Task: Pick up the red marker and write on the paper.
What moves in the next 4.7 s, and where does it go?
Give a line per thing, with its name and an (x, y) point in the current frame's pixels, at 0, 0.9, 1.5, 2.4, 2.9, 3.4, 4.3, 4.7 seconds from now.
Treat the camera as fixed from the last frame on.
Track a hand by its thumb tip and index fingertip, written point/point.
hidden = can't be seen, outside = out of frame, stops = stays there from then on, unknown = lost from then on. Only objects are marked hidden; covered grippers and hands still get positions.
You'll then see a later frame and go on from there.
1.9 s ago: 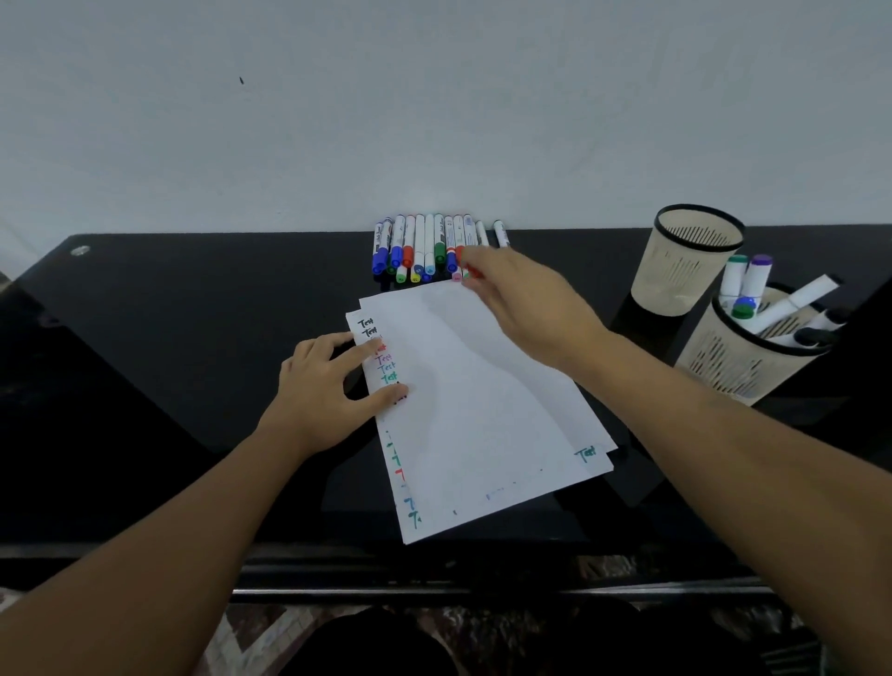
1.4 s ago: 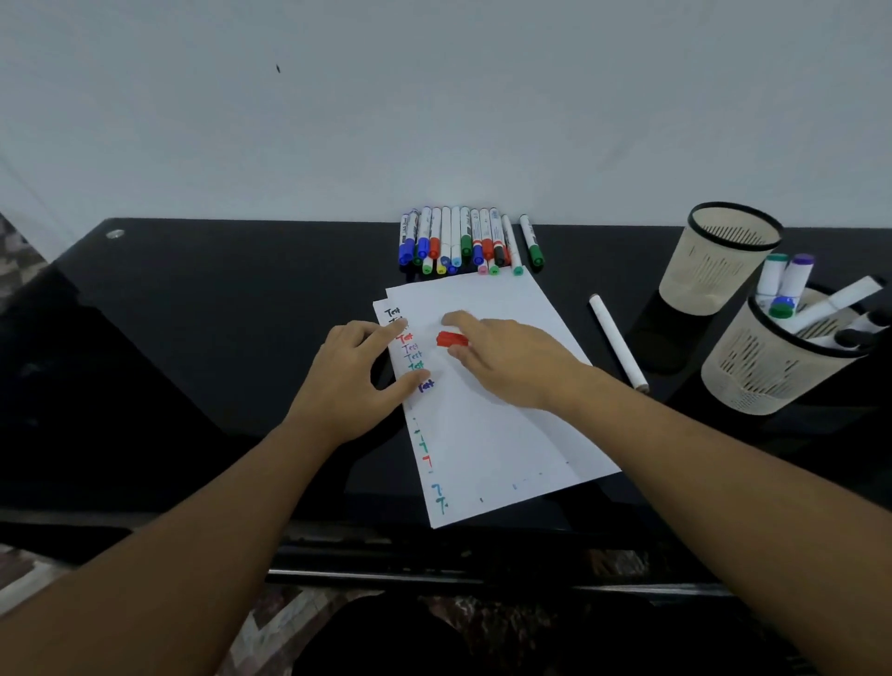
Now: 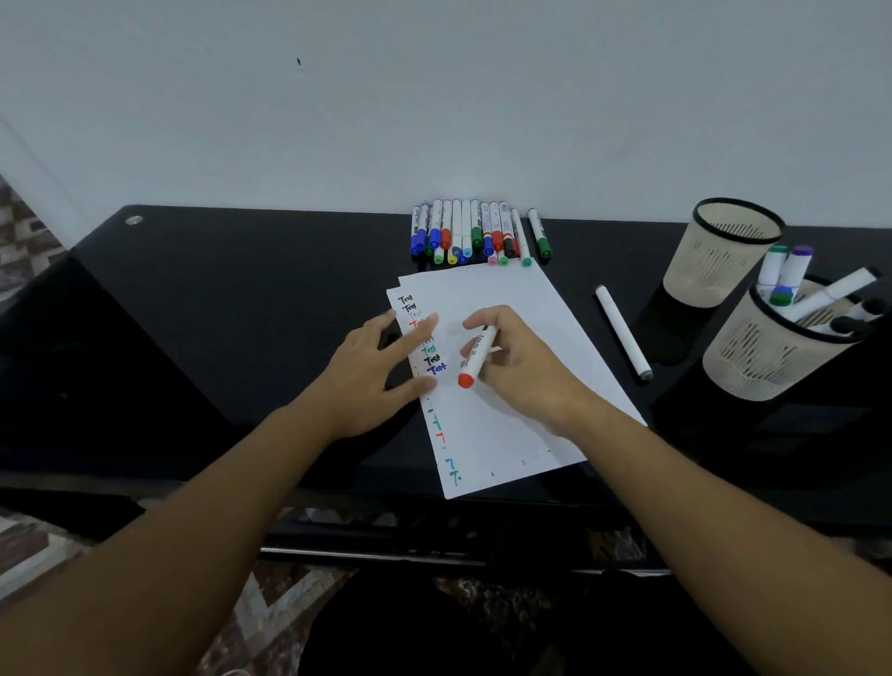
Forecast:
red marker: (478, 355) (481, 357) (480, 359) (488, 357) (487, 356) (488, 356) (494, 350) (496, 346)
left hand: (428, 378)/(431, 319) (438, 406)/(429, 346) (439, 406)/(430, 346) (439, 405)/(430, 347) (440, 405)/(431, 347) (439, 405)/(430, 347) (415, 347)/(423, 334) (420, 349)/(423, 331)
right hand: (477, 364)/(461, 328) (450, 363)/(448, 367) (453, 363)/(449, 367) (461, 362)/(459, 368) (458, 362)/(458, 367) (462, 360)/(460, 364) (496, 329)/(477, 308) (506, 352)/(496, 338)

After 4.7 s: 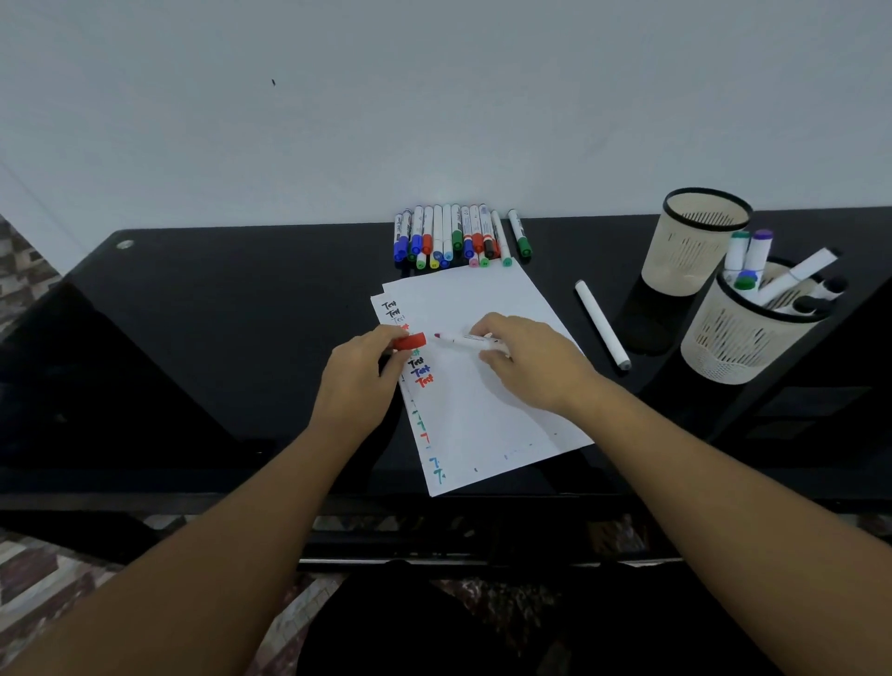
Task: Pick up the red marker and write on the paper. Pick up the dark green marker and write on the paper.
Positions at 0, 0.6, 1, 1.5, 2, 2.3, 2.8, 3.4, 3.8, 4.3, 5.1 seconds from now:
red marker: (477, 343) (460, 352) (456, 354) (464, 336) (492, 341) (498, 310) (610, 280) (842, 236) (777, 272) (771, 277) (762, 285)
red marker cap: (410, 342) (429, 352) (428, 356) (445, 326) (470, 325) (489, 294) (587, 322) (779, 288) hidden hidden hidden
left hand: (403, 351)/(406, 332) (418, 364)/(420, 343) (418, 369)/(418, 346) (441, 374)/(418, 333) (448, 379)/(421, 341) (446, 378)/(424, 330) (457, 401)/(434, 340) (460, 402)/(437, 340) (462, 402)/(438, 340) (467, 385)/(437, 333) (429, 357)/(415, 321)
right hand: (486, 348)/(477, 335) (460, 350)/(455, 334) (450, 358)/(447, 346) (470, 335)/(436, 290) (482, 346)/(461, 299) (502, 326)/(467, 316) (591, 278)/(585, 310) (808, 237)/(825, 248) (759, 266)/(773, 272) (680, 254)/(681, 256) (526, 256)/(517, 247)

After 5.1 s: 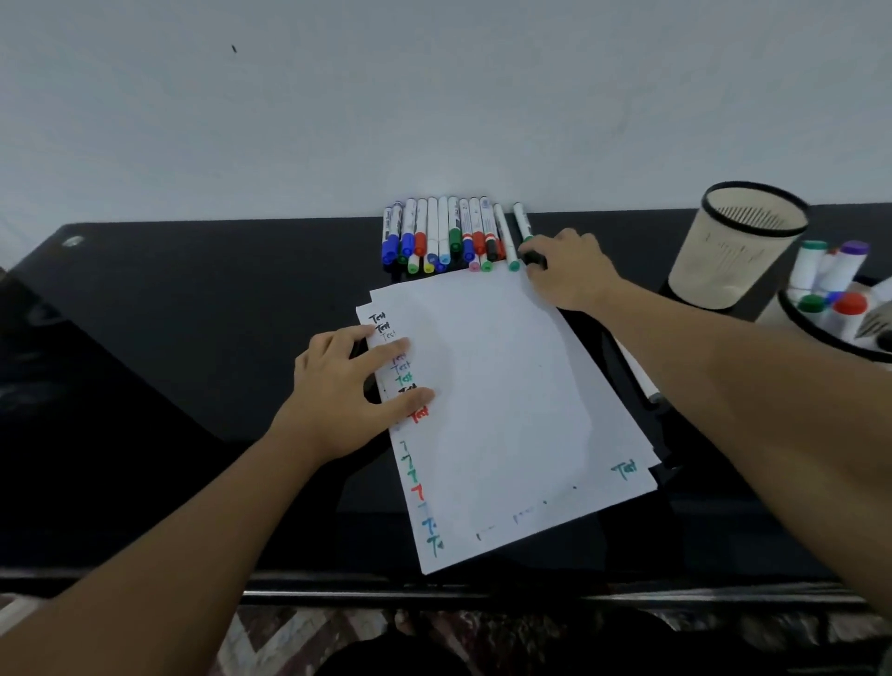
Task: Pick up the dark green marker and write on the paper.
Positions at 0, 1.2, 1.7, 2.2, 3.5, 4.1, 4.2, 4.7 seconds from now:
dark green marker: (527, 231) (441, 378) (419, 404) (416, 399) (487, 384) (469, 401) stops
dark green marker cap: (534, 254) (429, 374) (408, 405) (401, 400) (380, 385) stops
left hand: (420, 390)/(404, 340) (391, 413)/(379, 357) (387, 419)/(392, 385) (385, 417)/(385, 375) (406, 431)/(403, 375) (421, 458)/(404, 378) stops
right hand: (533, 260)/(522, 249) (437, 378)/(431, 363) (407, 407)/(414, 392) (411, 399)/(424, 397) (445, 387)/(440, 390) (434, 409)/(436, 433) (431, 409)/(437, 436) (432, 413)/(444, 443)

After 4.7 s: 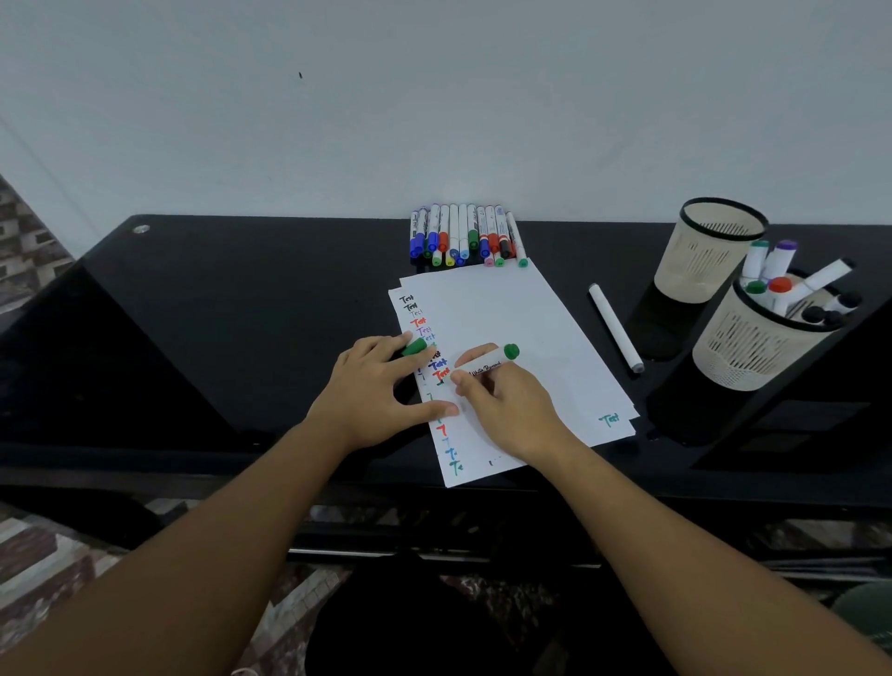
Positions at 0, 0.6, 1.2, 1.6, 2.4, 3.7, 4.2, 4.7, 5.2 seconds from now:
dark green marker: (482, 364) (487, 363) (491, 362) (490, 363) (492, 354) (471, 358) (471, 360) (508, 349) (533, 340)
dark green marker cap: (414, 346) (413, 347) (414, 348) (415, 347) (414, 349) (438, 357) (449, 355) (488, 332) (563, 301)
left hand: (449, 403)/(431, 347) (448, 403)/(431, 347) (449, 405)/(431, 347) (449, 405)/(431, 347) (410, 355)/(407, 339) (426, 373)/(429, 347) (434, 372)/(433, 313) (459, 387)/(435, 338) (464, 393)/(443, 330)
right hand: (457, 370)/(465, 398) (460, 367)/(467, 396) (466, 368)/(475, 392) (467, 367)/(480, 401) (494, 384)/(474, 325) (468, 359)/(464, 347) (473, 359)/(449, 313) (501, 349)/(471, 311) (534, 353)/(506, 319)

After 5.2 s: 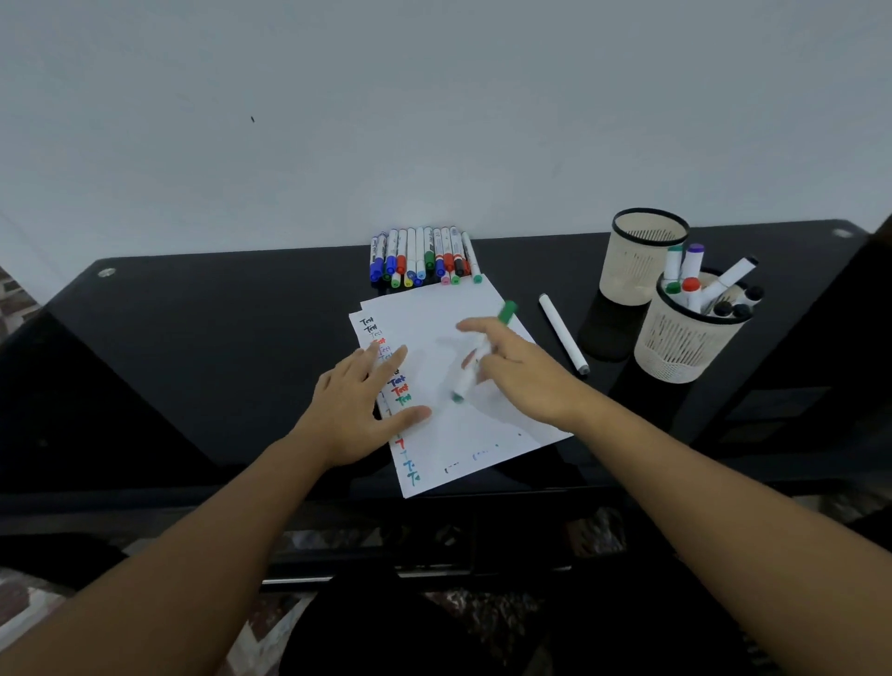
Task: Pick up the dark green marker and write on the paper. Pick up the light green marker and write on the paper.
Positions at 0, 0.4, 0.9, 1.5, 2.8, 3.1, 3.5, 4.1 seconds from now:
dark green marker: (482, 351) (593, 278) (767, 224) (733, 260) (728, 308) stops
dark green marker cap: (506, 312) (574, 318) (718, 269) hidden hidden hidden hidden hidden
left hand: (421, 406)/(401, 347) (430, 414)/(406, 357) (433, 414)/(408, 357) (432, 415)/(409, 357) (420, 381)/(394, 337) (415, 384)/(395, 346) (407, 380)/(391, 345) (408, 375)/(389, 342)
right hand: (484, 363)/(456, 333) (573, 276)/(567, 300) (742, 224)/(764, 235) (712, 265)/(734, 278) (544, 278)/(539, 280) (491, 302)/(482, 289) (472, 283)/(475, 280) (482, 266)/(485, 254)

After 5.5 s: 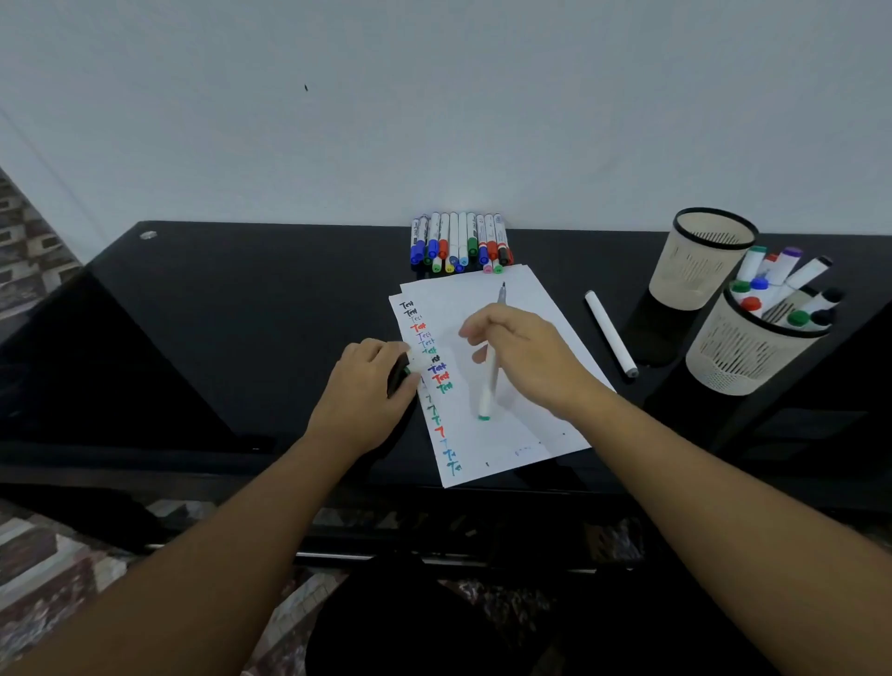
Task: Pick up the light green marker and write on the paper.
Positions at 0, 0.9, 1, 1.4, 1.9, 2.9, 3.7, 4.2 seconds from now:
slim light green marker: (492, 355) (515, 374) (511, 374) (502, 374) (500, 374) (508, 373) (512, 372) (526, 376)
left hand: (415, 375)/(408, 350) (452, 417)/(444, 364) (452, 416)/(444, 364) (451, 417)/(442, 364) (452, 415)/(443, 364) (453, 417)/(443, 365) (452, 416)/(442, 364) (433, 382)/(410, 323)
right hand: (498, 326)/(463, 335) (467, 381)/(472, 380) (467, 385)/(470, 388) (461, 386)/(463, 387) (464, 385)/(464, 384) (473, 382)/(472, 383) (472, 381)/(473, 382) (482, 375)/(477, 365)

